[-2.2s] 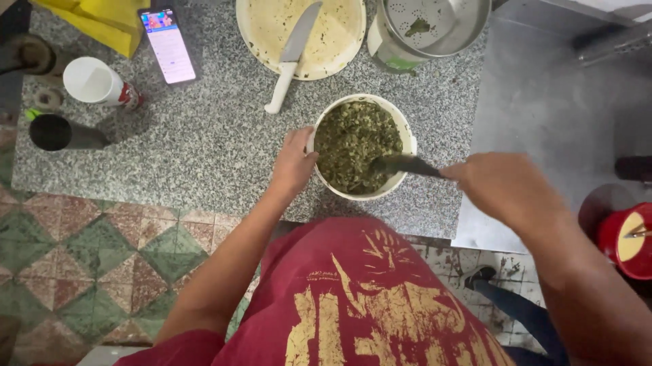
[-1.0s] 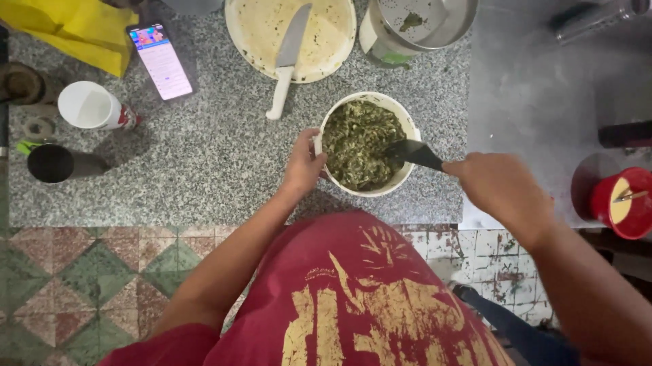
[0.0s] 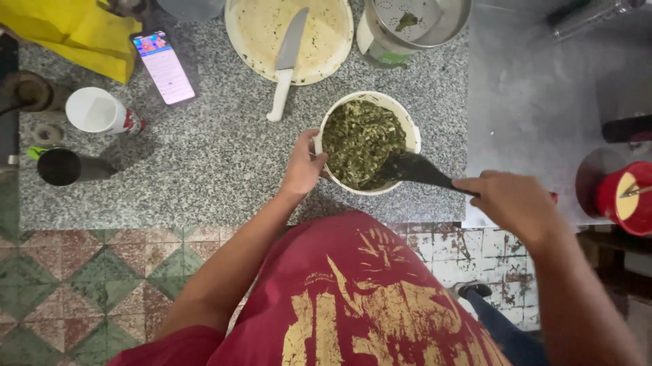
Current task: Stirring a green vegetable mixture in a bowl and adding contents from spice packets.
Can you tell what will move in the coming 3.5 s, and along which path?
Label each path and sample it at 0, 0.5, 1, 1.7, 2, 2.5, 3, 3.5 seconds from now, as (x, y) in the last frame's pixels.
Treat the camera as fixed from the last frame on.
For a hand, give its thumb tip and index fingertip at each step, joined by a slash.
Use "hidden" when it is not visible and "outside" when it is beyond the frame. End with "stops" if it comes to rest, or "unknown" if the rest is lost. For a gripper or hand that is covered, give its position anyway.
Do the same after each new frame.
black spatula: (426, 172) (402, 164) (399, 160) (410, 159) (403, 157) (403, 155) (412, 162) (487, 193)
right hand: (472, 200)/(454, 187) (401, 213)/(401, 204) (399, 205)/(399, 200) (402, 204)/(402, 207) (398, 210)/(398, 211) (398, 204)/(399, 204) (401, 207)/(398, 217) (451, 233)/(451, 239)

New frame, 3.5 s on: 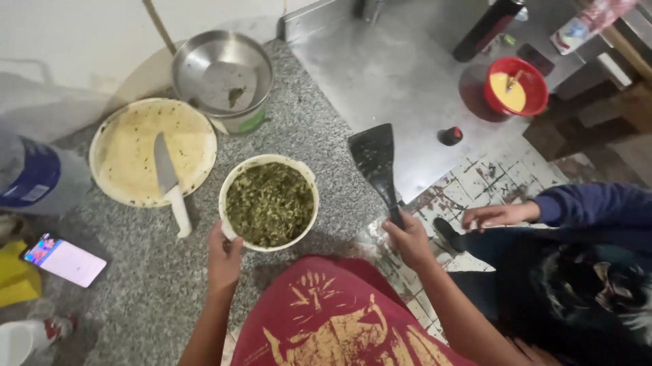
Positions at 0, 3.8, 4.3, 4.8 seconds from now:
left hand: (236, 234)/(218, 221) outside outside outside

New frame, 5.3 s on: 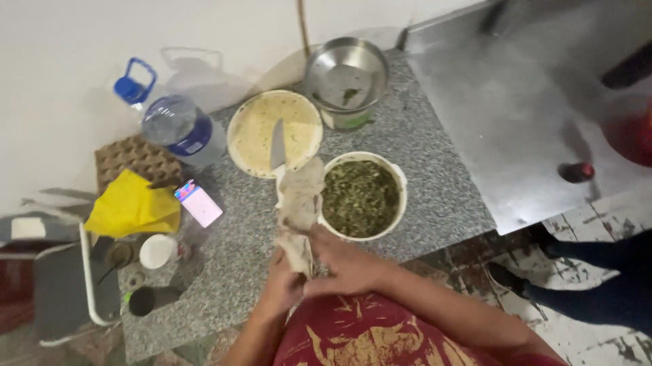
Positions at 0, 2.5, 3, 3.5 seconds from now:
beige cloth rag: (300, 208) outside (402, 356) (414, 315)
left hand: (299, 245)/(287, 214) outside (407, 349)/(394, 350) (416, 302)/(416, 317)

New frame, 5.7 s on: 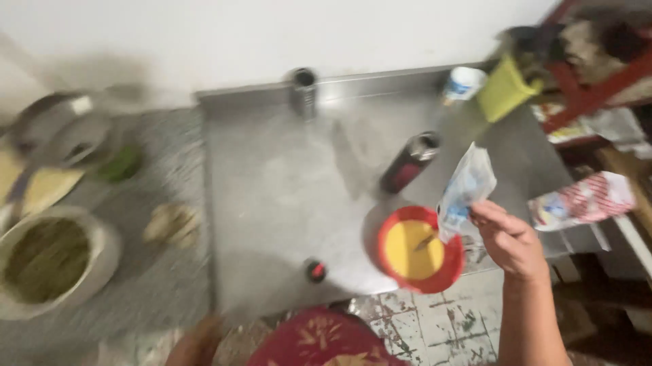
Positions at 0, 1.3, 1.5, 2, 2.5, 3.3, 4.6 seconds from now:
clear and blue plastic packet: (466, 189) outside outside outside outside outside outside
left hand: (217, 323)/(228, 311) outside outside outside outside (7, 244)/(27, 234) outside
right hand: (495, 236)/(478, 211) (84, 237)/(88, 232) (48, 233)/(62, 227) (24, 244)/(36, 233) (31, 245)/(41, 230) (37, 265)/(49, 250) outside

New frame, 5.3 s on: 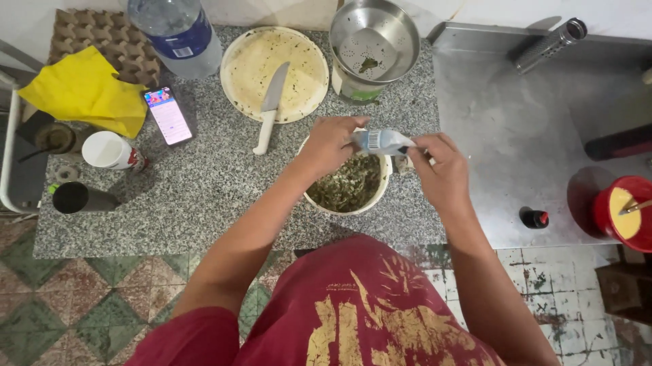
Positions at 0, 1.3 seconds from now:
clear and blue plastic packet: (383, 142) (382, 169)
left hand: (362, 144)/(370, 123) (374, 158)/(377, 156)
right hand: (411, 148)/(409, 143) (381, 187)/(378, 171)

